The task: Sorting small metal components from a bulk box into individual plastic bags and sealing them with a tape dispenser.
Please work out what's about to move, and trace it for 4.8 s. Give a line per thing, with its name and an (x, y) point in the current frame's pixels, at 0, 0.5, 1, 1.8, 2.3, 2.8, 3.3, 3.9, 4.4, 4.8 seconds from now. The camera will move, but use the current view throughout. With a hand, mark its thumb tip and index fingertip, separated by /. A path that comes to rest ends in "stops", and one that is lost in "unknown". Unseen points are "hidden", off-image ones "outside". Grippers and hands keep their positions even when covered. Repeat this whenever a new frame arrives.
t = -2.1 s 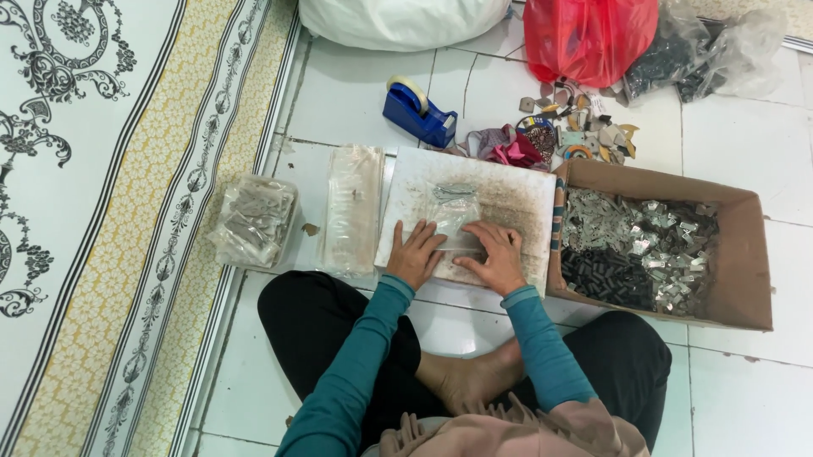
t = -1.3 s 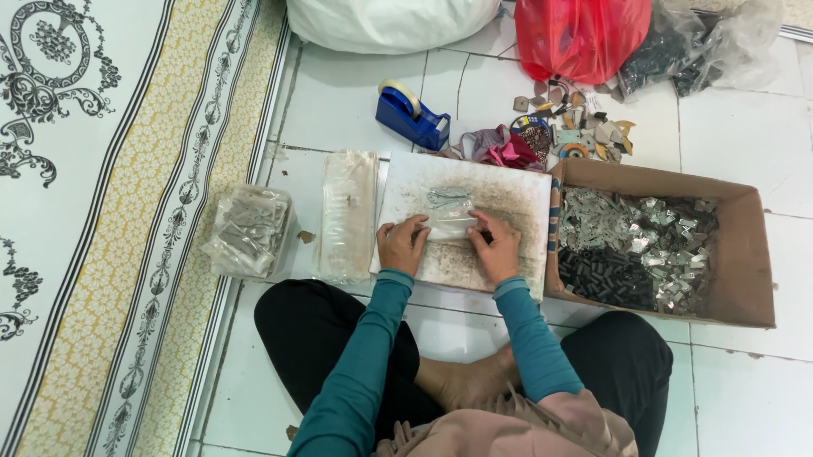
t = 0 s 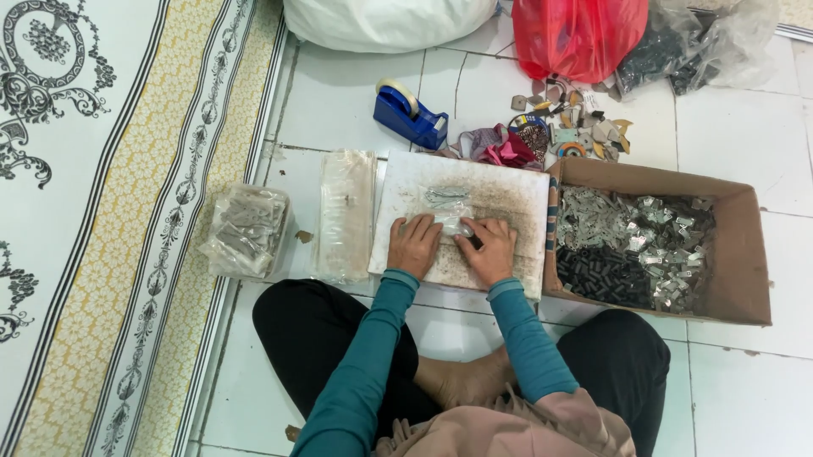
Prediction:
left hand: (439, 232)/(440, 225) (439, 234)/(439, 227) (437, 233)/(431, 229) (424, 213)/(421, 209) (460, 250)/(452, 219) (466, 257)/(458, 223) (462, 254)/(457, 220) stops
right hand: (456, 236)/(462, 219) (466, 229)/(467, 227) (465, 232)/(466, 230) (462, 214)/(470, 220) (458, 215)/(465, 215) (463, 213)/(467, 212) (442, 121)/(443, 116) (437, 118)/(438, 125) (434, 127)/(437, 133) (457, 148)/(457, 150)

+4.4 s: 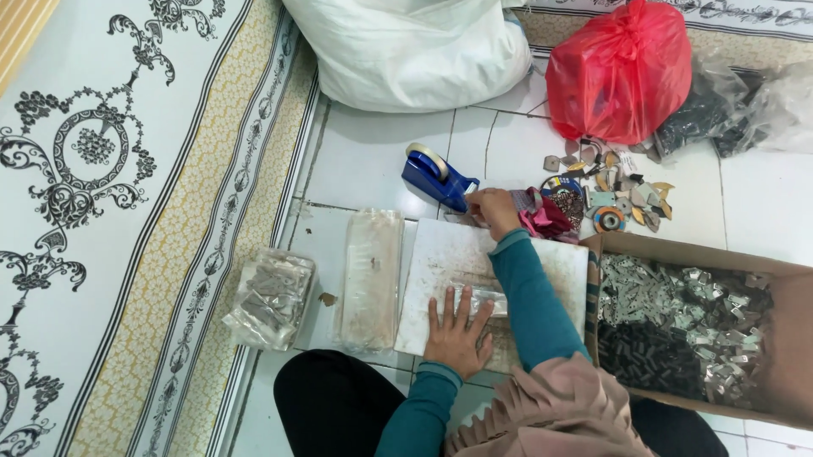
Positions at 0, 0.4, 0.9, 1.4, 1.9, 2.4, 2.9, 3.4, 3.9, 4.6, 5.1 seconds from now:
left hand: (492, 334)/(491, 300) (490, 332)/(494, 301) (490, 332)/(492, 298) (492, 329)/(492, 294) (493, 329)/(492, 293) (493, 330)/(493, 294) (492, 330)/(496, 299) (494, 333)/(494, 302) (493, 320)/(486, 302) stops
right hand: (466, 196)/(469, 201) (488, 215)/(488, 216) (486, 196)/(498, 205) (478, 199)/(500, 210) (486, 202)/(498, 203) (513, 171)/(510, 187) (526, 260)/(515, 271) (527, 287)/(502, 297) (555, 324)/(540, 343) (615, 378)/(616, 392) (612, 378)/(608, 392)

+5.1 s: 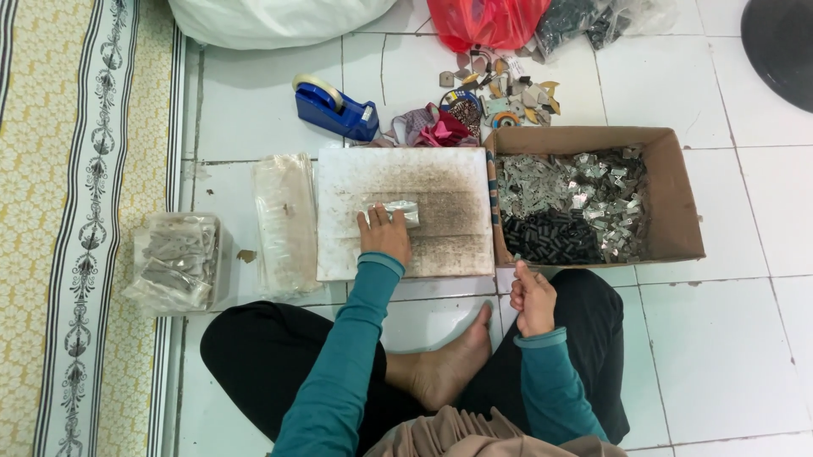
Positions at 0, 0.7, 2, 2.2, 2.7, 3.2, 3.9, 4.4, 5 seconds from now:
right hand: (518, 262)/(517, 276) (496, 274)/(492, 290) (504, 302)/(499, 286) (499, 311)/(502, 310) (513, 264)/(520, 259) (527, 221)/(528, 214) (372, 108)/(364, 106) (364, 109)/(368, 111) (365, 105)/(368, 109)

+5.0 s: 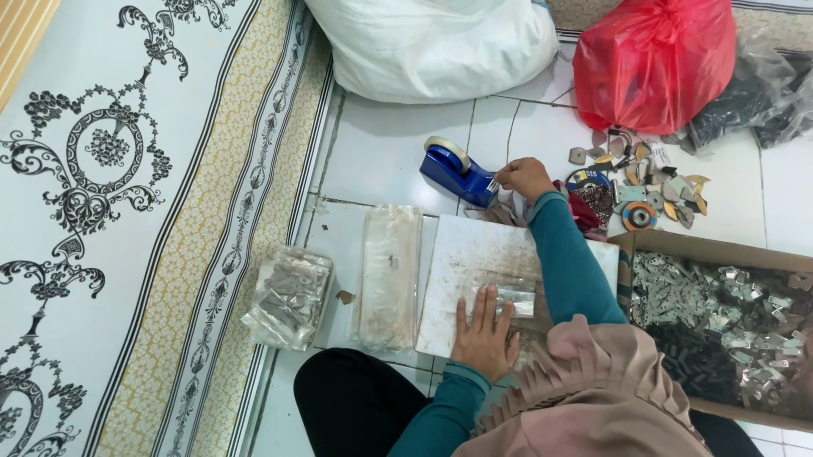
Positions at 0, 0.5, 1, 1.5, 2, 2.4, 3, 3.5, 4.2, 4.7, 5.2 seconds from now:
right hand: (496, 177)/(497, 180) (500, 179)/(500, 182) (502, 188)/(505, 191) (521, 202)/(532, 199) (518, 236)/(517, 226) (512, 295)/(513, 286) (503, 296)/(505, 289) (502, 298)/(525, 274) (501, 280)/(528, 264) (523, 314)/(531, 296) (527, 317)/(526, 313)

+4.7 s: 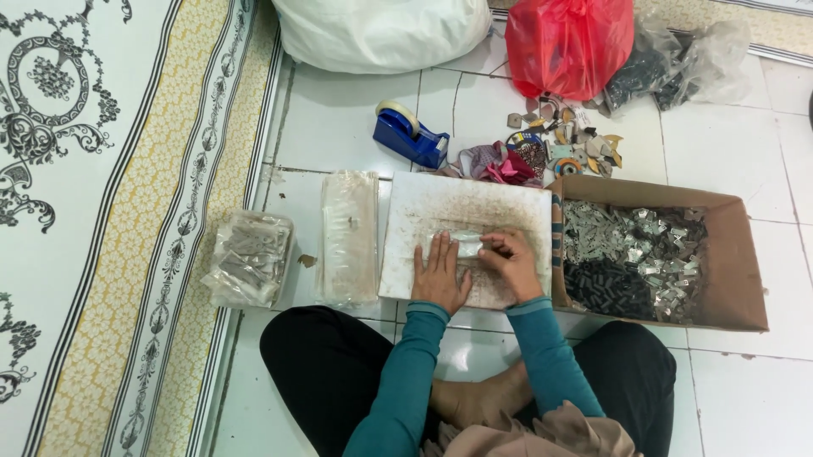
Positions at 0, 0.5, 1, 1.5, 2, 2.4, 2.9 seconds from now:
small clear plastic bag of metal parts: (466, 245) (467, 247) (468, 275) (449, 264) (322, 255) (246, 249) (253, 248)
left hand: (469, 269)/(457, 242) (468, 266)/(458, 238) (456, 275)/(450, 285) (447, 264)/(438, 263) (321, 251)/(309, 256) (243, 251)/(231, 250) (244, 246)/(223, 240)
right hand: (475, 252)/(481, 235) (479, 256)/(478, 252) (492, 258)/(487, 258) (462, 275)/(471, 252) (435, 293)/(434, 278) (402, 315)/(394, 306) (286, 319)/(277, 299)

